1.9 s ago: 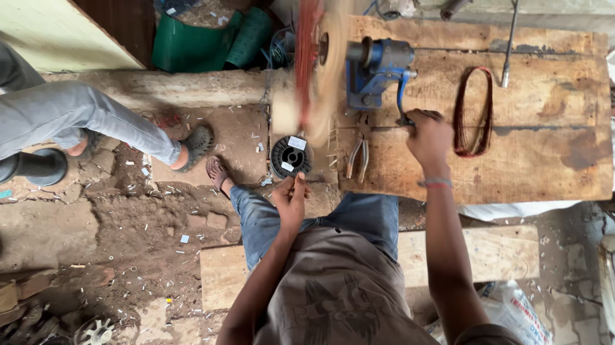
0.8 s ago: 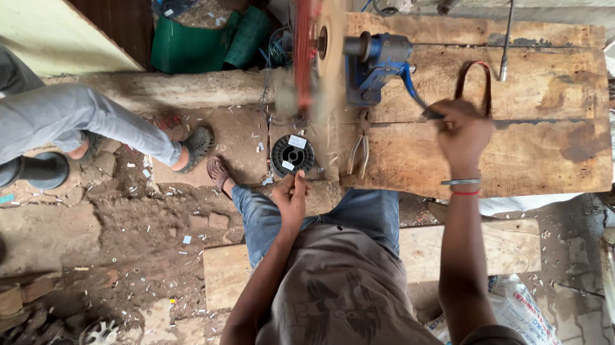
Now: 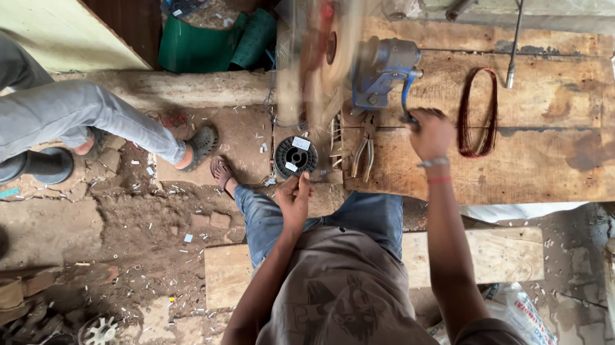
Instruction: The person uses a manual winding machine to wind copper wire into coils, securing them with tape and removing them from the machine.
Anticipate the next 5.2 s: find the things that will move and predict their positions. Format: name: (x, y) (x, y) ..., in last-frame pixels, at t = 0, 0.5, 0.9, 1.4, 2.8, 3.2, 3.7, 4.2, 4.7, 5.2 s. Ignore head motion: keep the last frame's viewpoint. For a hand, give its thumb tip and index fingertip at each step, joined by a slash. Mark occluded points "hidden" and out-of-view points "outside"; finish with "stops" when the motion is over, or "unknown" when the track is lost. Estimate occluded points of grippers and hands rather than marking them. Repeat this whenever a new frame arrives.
blue crank with black handle: (406, 113) (444, 15) (403, 104) (456, 19) (403, 87) (405, 102) (425, 121) stops
wooden winding frame with bobbins: (334, 48) (336, 50) (334, 46) (339, 42) (338, 49) (353, 49) (372, 54) (370, 76) stops
copper wire coil: (315, 48) (314, 41) (323, 48) (315, 41) (315, 43) (334, 46) (355, 59) (350, 80) stops
left hand: (305, 174)/(309, 191) (305, 171)/(311, 186) (306, 175)/(310, 191) (305, 173)/(311, 188) (303, 146)/(298, 170) (308, 140)/(305, 147) (323, 71)/(349, 17) (280, 55)/(264, 17) (260, 9)/(271, 40) (298, 68)/(311, 65)
right hand: (417, 120)/(411, 115) (454, 13)/(454, 1) (406, 110)/(404, 104) (464, 26)/(463, 12) (406, 89)/(404, 85) (400, 107)/(404, 98) (422, 10)/(412, 17) unknown

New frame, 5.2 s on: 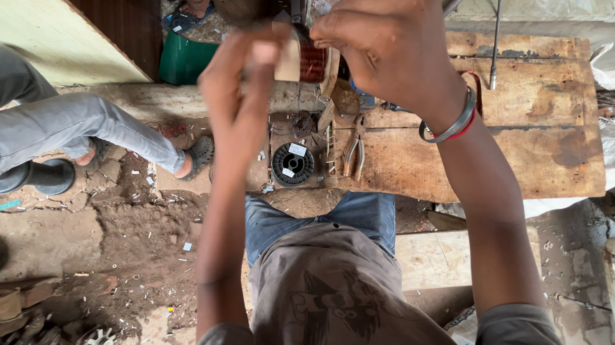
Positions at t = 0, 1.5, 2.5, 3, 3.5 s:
left hand: (276, 60)/(288, 58) (295, 51)/(295, 43) (307, 62)/(300, 59) (290, 71)/(303, 104) (315, 125)/(319, 123)
right hand: (336, 34)/(326, 38) (313, 49)/(321, 48) (380, 146)/(390, 145) (378, 169)/(364, 175) (380, 83)/(388, 80)

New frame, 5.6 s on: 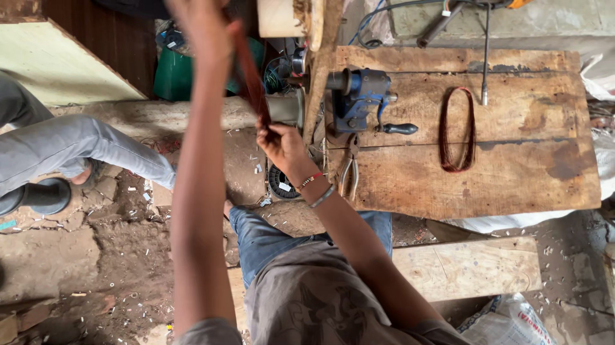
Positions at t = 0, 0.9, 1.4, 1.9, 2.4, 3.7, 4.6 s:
wooden winding frame with bobbins: (322, 59) (322, 59) (322, 59) (322, 59) (322, 59) (322, 59) (324, 100)
copper wire coil: (250, 75) (317, 216) (322, 203) (323, 207) (325, 202) (509, 134) (450, 132)
left hand: outside/(224, 5) (316, 206)/(314, 203) (321, 198)/(319, 199) (307, 193)/(319, 186) (312, 197)/(317, 196) (295, 176)/(284, 142) (288, 194)/(299, 206)
right hand: (268, 122)/(260, 120) (325, 217)/(325, 209) (326, 182)/(330, 189) (340, 181)/(333, 186) (335, 182)/(331, 182) (501, 187)/(498, 180) (383, 116)/(380, 126)

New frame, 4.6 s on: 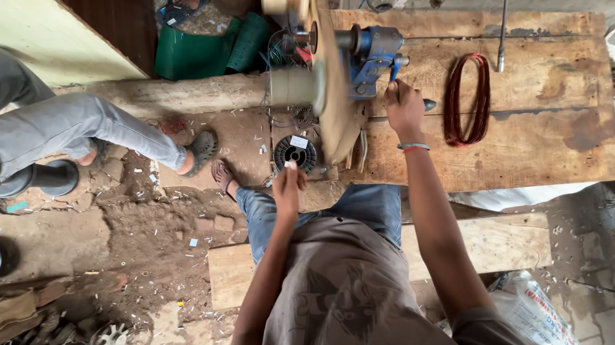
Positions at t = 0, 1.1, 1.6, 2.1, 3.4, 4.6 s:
blue crank with black handle: (395, 80) (409, 24) (396, 71) (437, 72) (444, 15) (417, 4)
wooden winding frame with bobbins: (329, 62) (319, 26) (321, 37) (324, 28) (327, 23) (323, 30)
left hand: (293, 164)/(304, 177) (295, 170)/(303, 184) stops
right hand: (391, 81)/(388, 93) outside (394, 68)/(398, 70) (457, 68)/(450, 59) (453, 14)/outside (425, 5)/outside

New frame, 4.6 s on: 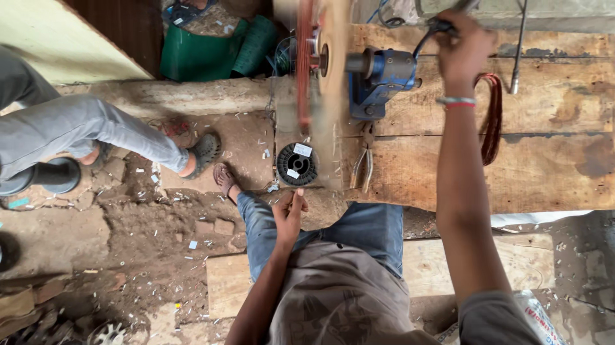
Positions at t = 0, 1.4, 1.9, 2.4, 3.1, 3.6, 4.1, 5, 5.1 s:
blue crank with black handle: (431, 28) (406, 112) (463, 36) (404, 114) (424, 37) (432, 126) (424, 36) (444, 21) (424, 38)
copper wire coil: (304, 62) (320, 52) (321, 60) (317, 60) (322, 57) (312, 60) (323, 53) stops
right hand: (440, 27)/(441, 17) (415, 118)/(409, 114) (475, 34)/(474, 25) (411, 124)/(409, 119) (432, 29)/(426, 23) (450, 126)/(442, 126) (425, 31)/(426, 23) (450, 28)/(451, 13) (437, 28)/(432, 28)

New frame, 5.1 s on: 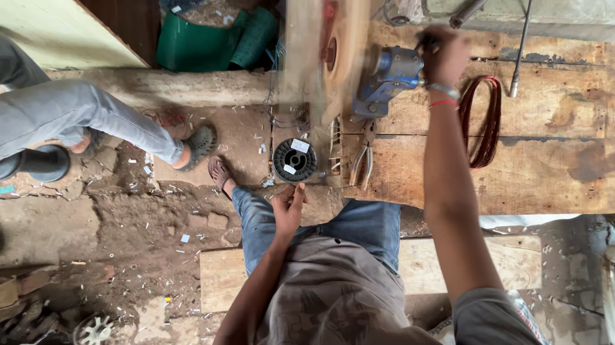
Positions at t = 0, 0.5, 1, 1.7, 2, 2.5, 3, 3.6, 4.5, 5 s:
blue crank with black handle: (425, 41) (438, 131) (428, 38) (473, 70) (430, 37) (437, 128) (427, 42) (462, 98) (408, 103) (421, 121)
wooden winding frame with bobbins: (338, 54) (344, 55) (340, 54) (343, 54) (339, 53) (343, 53) (337, 52) (343, 53) (341, 57) (358, 94)
copper wire coil: (326, 53) (315, 63) (325, 52) (324, 52) (324, 55) (314, 63) (309, 58) (316, 61) (315, 63) (328, 95)
left hand: (300, 184)/(302, 199) (305, 186)/(305, 201) (300, 181)/(302, 196) (302, 183)/(303, 199) (298, 181)/(301, 196) (304, 185)/(304, 201) (301, 182)/(304, 197) (300, 182)/(307, 198) (305, 145)/(304, 165) (316, 122)/(326, 85)
right hand: (439, 32)/(433, 31) (446, 133)/(442, 128) (434, 36)/(430, 26) (486, 64)/(481, 53) (436, 33)/(430, 29) (448, 129)/(443, 129) (428, 44)/(429, 32) (476, 95)/(463, 95) (408, 113)/(408, 97) (378, 120)/(375, 111)

